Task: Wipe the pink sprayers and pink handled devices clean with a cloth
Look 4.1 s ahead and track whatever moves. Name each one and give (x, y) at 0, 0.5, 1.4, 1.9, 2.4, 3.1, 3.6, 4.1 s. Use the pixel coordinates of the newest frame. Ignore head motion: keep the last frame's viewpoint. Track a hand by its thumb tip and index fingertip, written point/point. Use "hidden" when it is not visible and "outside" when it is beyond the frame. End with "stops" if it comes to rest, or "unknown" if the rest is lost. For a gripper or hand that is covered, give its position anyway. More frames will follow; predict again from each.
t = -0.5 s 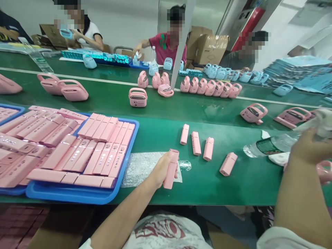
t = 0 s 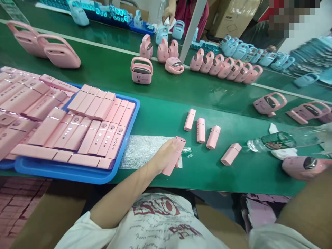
white cloth: hidden (237, 124) (185, 131) (175, 136) (178, 133) (189, 129) (195, 124) (167, 72)
pink rectangular sprayer: (174, 156) (177, 156) (173, 151) (171, 153) (172, 155) (176, 150) (172, 152) (166, 160)
pink handled device: (142, 71) (142, 71) (142, 71) (142, 71) (142, 71) (142, 71) (142, 71) (152, 75)
left hand: (183, 140)/(181, 148) (187, 147)/(182, 143) (160, 133)/(182, 134) (163, 135)/(183, 139) (173, 133)/(180, 139) (172, 133)/(179, 131) (173, 135)/(179, 136) (165, 134)/(178, 148)

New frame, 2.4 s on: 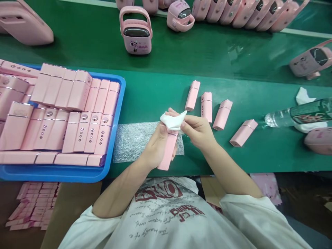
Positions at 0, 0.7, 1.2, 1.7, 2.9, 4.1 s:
white cloth: (173, 120) (190, 111) (197, 103) (154, 24) (159, 88) (155, 134)
pink rectangular sprayer: (168, 147) (171, 144) (166, 146) (159, 157) (158, 142) (158, 145)
pink handled device: (136, 33) (136, 33) (136, 33) (136, 35) (144, 86) (144, 86)
left hand: (165, 122)/(179, 124) (162, 123)/(176, 116) (164, 125)/(176, 123) (152, 126)/(175, 138) (148, 116)/(162, 120) (133, 113)/(164, 108)
right hand: (180, 126)/(166, 120) (193, 105)/(183, 108) (193, 101)/(193, 98) (148, 16)/(152, 22) (165, 90)/(158, 98) (162, 139)/(151, 130)

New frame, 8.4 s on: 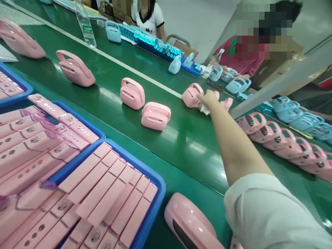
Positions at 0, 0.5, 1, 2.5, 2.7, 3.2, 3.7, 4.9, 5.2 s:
white cloth: (204, 107) (286, 104) hidden hidden hidden hidden hidden outside hidden
pink handled device: (192, 223) (192, 223) (192, 223) (192, 223) (192, 223) (192, 223) (192, 223) outside hidden
pink handled device: (192, 96) (251, 74) hidden hidden hidden hidden hidden hidden hidden
right hand: (199, 97)/(202, 96) (284, 64)/(278, 81) unknown

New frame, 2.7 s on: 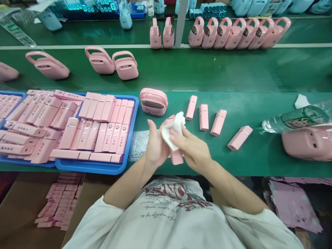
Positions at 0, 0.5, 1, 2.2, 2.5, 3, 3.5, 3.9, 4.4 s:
white cloth: (174, 131) (211, 140) (180, 159) (209, 140) (194, 112) (178, 117) (173, 138) (185, 168) (188, 171)
pink rectangular sprayer: (175, 143) (167, 137) (179, 134) (194, 133) (194, 133) (194, 133) (194, 133) hidden hidden
pink handled device: (154, 102) (154, 102) (154, 102) (160, 113) (164, 115) (163, 126) (165, 132) (171, 146) (174, 145)
left hand: (148, 115)/(179, 116) (161, 111)/(177, 123) (173, 111)/(188, 114) (160, 105)/(153, 109) (159, 109)/(154, 110) (158, 114)/(157, 117) (164, 124)/(158, 130) (157, 130)/(154, 135) (153, 121)/(155, 131)
right hand: (180, 148)/(166, 140) (215, 126)/(212, 127) (172, 151)/(174, 135) (205, 127)/(199, 120) (199, 113)/(208, 94) (175, 141)/(174, 126) (177, 152)/(180, 138) (195, 141)/(187, 120) (205, 141)/(189, 125)

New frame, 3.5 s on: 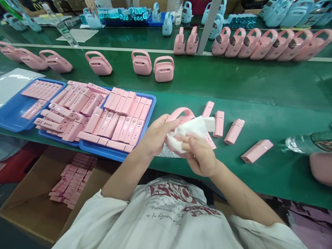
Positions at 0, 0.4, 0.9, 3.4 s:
white cloth: (190, 133) (196, 166) (198, 169) (203, 136)
pink handled device: (179, 129) (184, 144) (188, 143) (186, 126)
left hand: (183, 120)/(175, 125) (176, 123)/(171, 129) (171, 117)/(172, 125) (174, 127)/(174, 120)
right hand: (191, 148)/(199, 131) (209, 141)/(204, 120) (220, 142)/(205, 126) (215, 124)/(205, 125)

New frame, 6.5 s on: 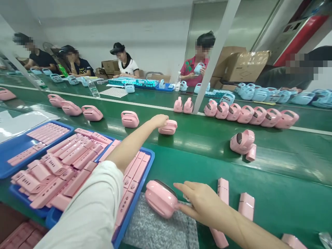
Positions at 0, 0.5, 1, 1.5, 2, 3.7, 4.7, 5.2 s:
white cloth: (188, 199) (180, 209) (192, 206) (211, 231) (225, 228) hidden (207, 246) outside
pink handled device: (161, 199) (161, 199) (161, 199) (161, 199) (161, 199) (163, 207) (173, 236) (177, 247)
pink handled device: (168, 127) (166, 174) stops
pink handled device: (130, 119) (130, 119) (134, 121) (175, 144) (176, 159) (179, 162) stops
left hand: (169, 125)/(167, 123) (163, 173)/(162, 168) (140, 120)/(138, 116) (175, 138)/(176, 136) (178, 153)/(178, 152) (152, 198)/(163, 192) outside/(167, 229) outside/(170, 229)
right hand: (178, 206)/(172, 189) (174, 209)/(175, 210) (182, 214)/(175, 198) (206, 206)/(192, 194) (224, 219)/(217, 195) unknown

